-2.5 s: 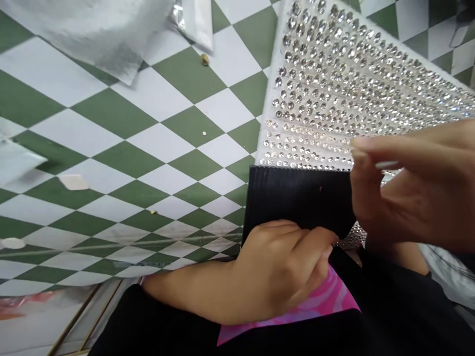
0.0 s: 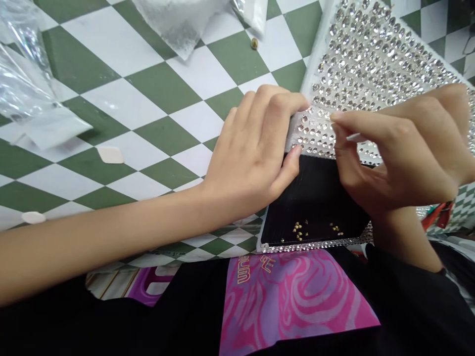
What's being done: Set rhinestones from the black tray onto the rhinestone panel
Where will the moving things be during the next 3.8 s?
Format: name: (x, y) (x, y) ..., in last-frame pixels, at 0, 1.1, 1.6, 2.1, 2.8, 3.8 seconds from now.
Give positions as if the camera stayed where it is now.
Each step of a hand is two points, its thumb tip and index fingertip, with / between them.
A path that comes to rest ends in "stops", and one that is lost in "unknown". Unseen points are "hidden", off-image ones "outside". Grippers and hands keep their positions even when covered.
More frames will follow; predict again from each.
thin white rhinestone picker stick: (352, 136) hidden (327, 147) (336, 151) (377, 143) (354, 138)

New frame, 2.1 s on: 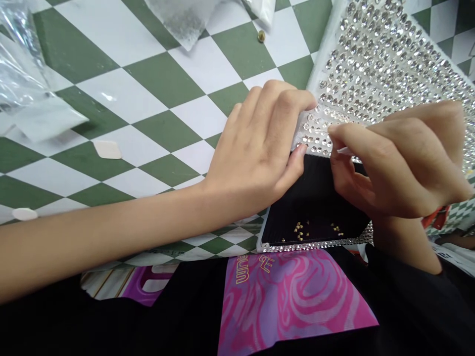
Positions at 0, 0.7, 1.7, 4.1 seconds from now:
thin white rhinestone picker stick: (343, 150) (385, 143) (361, 137) (343, 143)
right hand: (341, 161)/(327, 134) (383, 117)/(361, 130) (350, 133)/(344, 124) (369, 155)/(338, 135)

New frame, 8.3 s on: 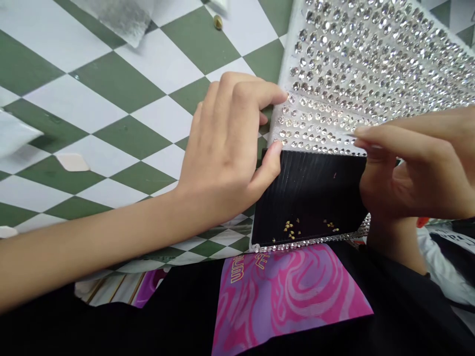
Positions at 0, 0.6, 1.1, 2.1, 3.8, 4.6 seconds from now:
thin white rhinestone picker stick: (355, 137) (364, 138) (346, 140) (342, 135) hidden (356, 141)
left hand: (275, 141)/(284, 105) (276, 144)/(287, 104) (270, 143)/(289, 104) (274, 141)/(284, 105) (273, 141)/(281, 107) (291, 144)/(282, 105)
right hand: (356, 146)/(344, 135) (359, 145)/(347, 134) (361, 139)/(346, 138) (384, 130)/(341, 145) unknown

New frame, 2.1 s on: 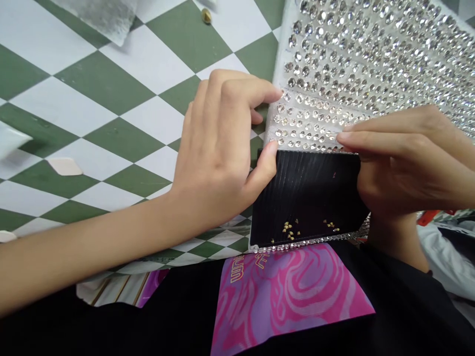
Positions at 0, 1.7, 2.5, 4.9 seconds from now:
thin white rhinestone picker stick: (341, 133) hidden (356, 140) hidden
left hand: (271, 141)/(280, 103) (270, 141)/(277, 105) (288, 143)/(278, 103) (273, 136)/(272, 104)

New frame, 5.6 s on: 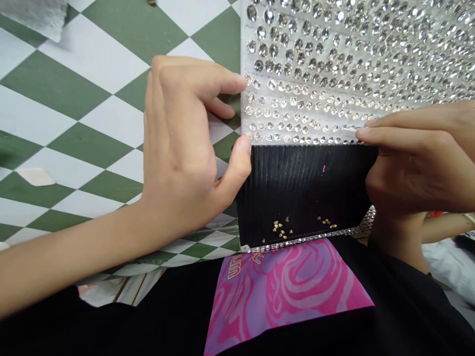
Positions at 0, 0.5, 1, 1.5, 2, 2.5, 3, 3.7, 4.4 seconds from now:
thin white rhinestone picker stick: (359, 130) (371, 129) (372, 128) (379, 127) hidden hidden hidden hidden hidden
left hand: (245, 135)/(245, 90) (241, 156)/(260, 76) (243, 160)/(255, 82) (244, 156)/(260, 79) (249, 170)/(248, 78) (252, 173)/(248, 76) (244, 171)/(239, 75) (253, 178)/(237, 79) (246, 159)/(243, 75)
right hand: (409, 125)/(360, 127) (382, 143)/(358, 142) (398, 136)/(366, 134) (417, 125)/(372, 130) (396, 132)/(401, 119) (381, 136)/(371, 139) (385, 141)/(363, 135) (388, 147)/(399, 126) (388, 146)/(381, 127)

